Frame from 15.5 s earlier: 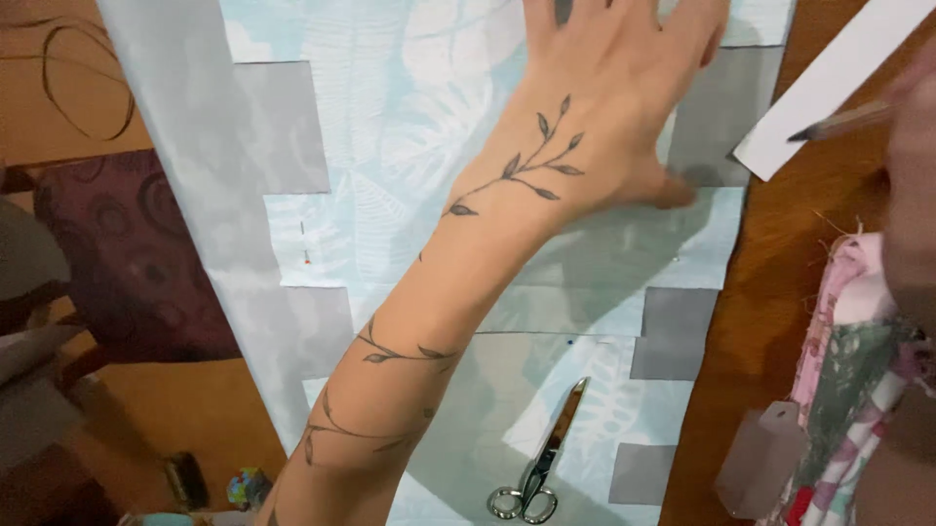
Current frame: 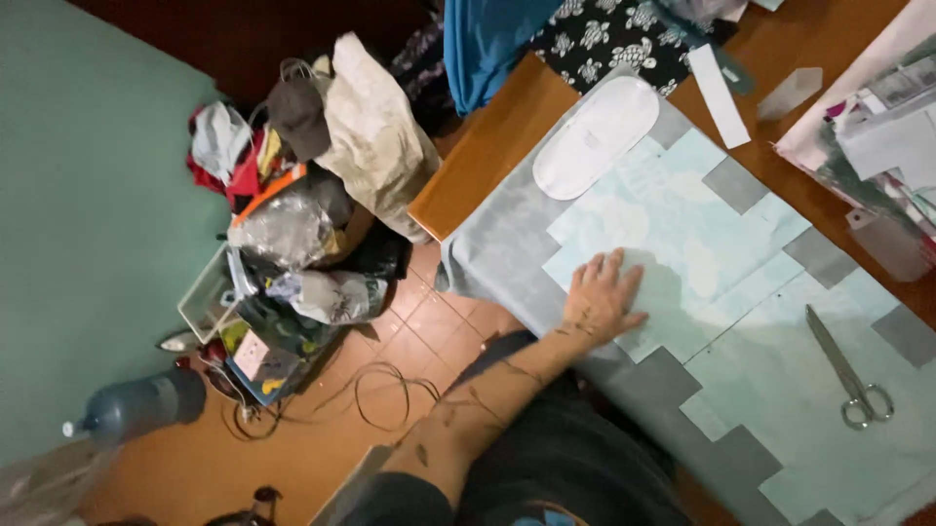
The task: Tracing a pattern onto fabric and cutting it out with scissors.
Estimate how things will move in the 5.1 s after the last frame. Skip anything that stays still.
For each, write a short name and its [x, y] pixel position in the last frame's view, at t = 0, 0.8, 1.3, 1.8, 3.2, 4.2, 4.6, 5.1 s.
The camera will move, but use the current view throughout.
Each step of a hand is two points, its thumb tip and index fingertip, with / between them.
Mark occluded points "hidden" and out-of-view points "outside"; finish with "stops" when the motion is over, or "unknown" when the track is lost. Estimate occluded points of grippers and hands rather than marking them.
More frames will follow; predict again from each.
orange pen with clear cap: hidden [613, 118] [580, 128] [580, 135] [593, 96] [623, 84] [635, 88] [637, 93]
left hand: [643, 317]/[640, 267] [602, 160]/[611, 121] [592, 186]/[592, 131] [591, 189]/[595, 141] [600, 170]/[596, 120] [607, 173]/[598, 107] stops

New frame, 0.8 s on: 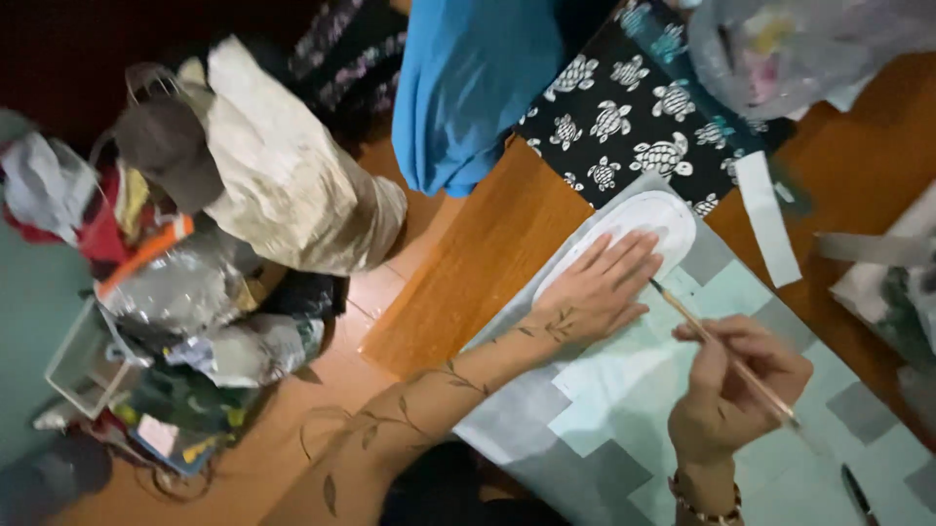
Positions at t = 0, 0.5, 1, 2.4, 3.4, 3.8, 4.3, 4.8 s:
orange pen with clear cap: [731, 359] [631, 289] [622, 283] [648, 242] [693, 231] [708, 236] [713, 244] [719, 248]
left hand: [650, 314]/[661, 260] [627, 329]/[628, 260] [625, 333]/[628, 267] [641, 318]/[631, 241] [649, 319]/[637, 229] [649, 317]/[640, 229] [650, 310]/[643, 228] [650, 306]/[646, 230]
right hand: [718, 341]/[737, 344] [613, 286]/[615, 283] [603, 278]/[602, 283] [626, 236]/[629, 239] [662, 223]/[665, 231] [671, 233]/[682, 241] [677, 239]/[692, 248] [688, 240]/[696, 247]

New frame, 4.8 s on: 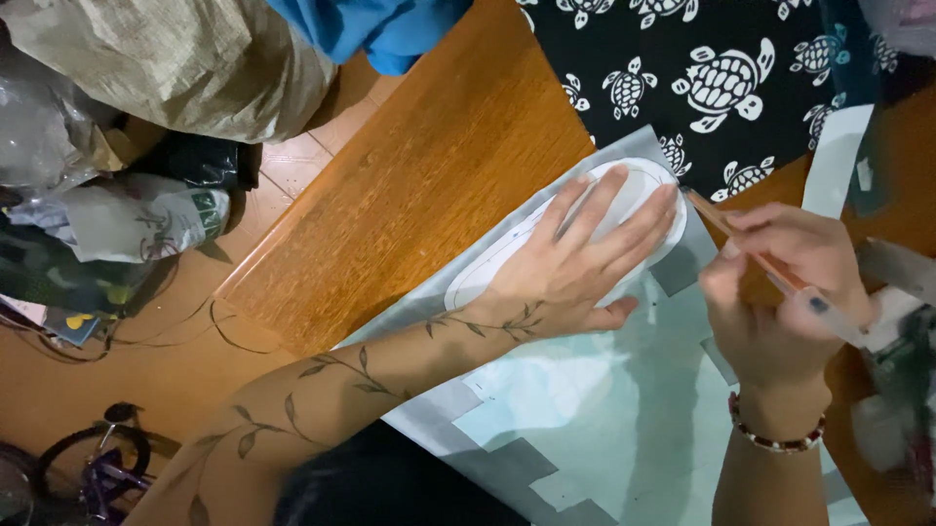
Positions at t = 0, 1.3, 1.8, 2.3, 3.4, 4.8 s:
orange pen with clear cap: [772, 267] [770, 311] [743, 335] [747, 336] [711, 369] [520, 329]
left hand: [632, 303]/[669, 205] [629, 307]/[682, 219] [630, 311]/[688, 229] [629, 310]/[685, 226] [610, 361]/[611, 259] [573, 349]/[550, 269]
right hand: [731, 243]/[733, 251] [725, 279]/[726, 290] [722, 302]/[727, 319] [727, 301]/[730, 318] [667, 334]/[676, 328] [499, 311]/[501, 308]

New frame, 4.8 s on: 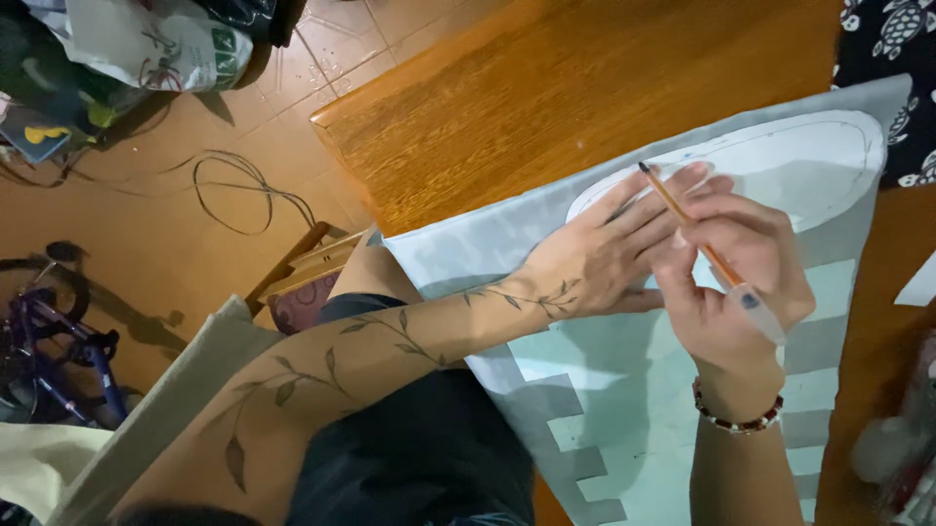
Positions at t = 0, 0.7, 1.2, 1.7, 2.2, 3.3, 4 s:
orange pen with clear cap: [711, 253] [634, 283] [793, 398] [599, 323] [587, 337] [598, 380] [613, 389]
left hand: [685, 300]/[707, 208] [644, 206]/[715, 175] [656, 230]/[697, 222] [605, 214]/[612, 230] [610, 227]/[585, 221] [596, 266]/[619, 274] [593, 274]/[616, 279]
right hand: [689, 229]/[691, 226] [613, 262]/[614, 260] [759, 348]/[770, 377] [588, 302]/[591, 304] [580, 316]/[569, 323] [588, 351]/[586, 359] [612, 364]/[606, 371]

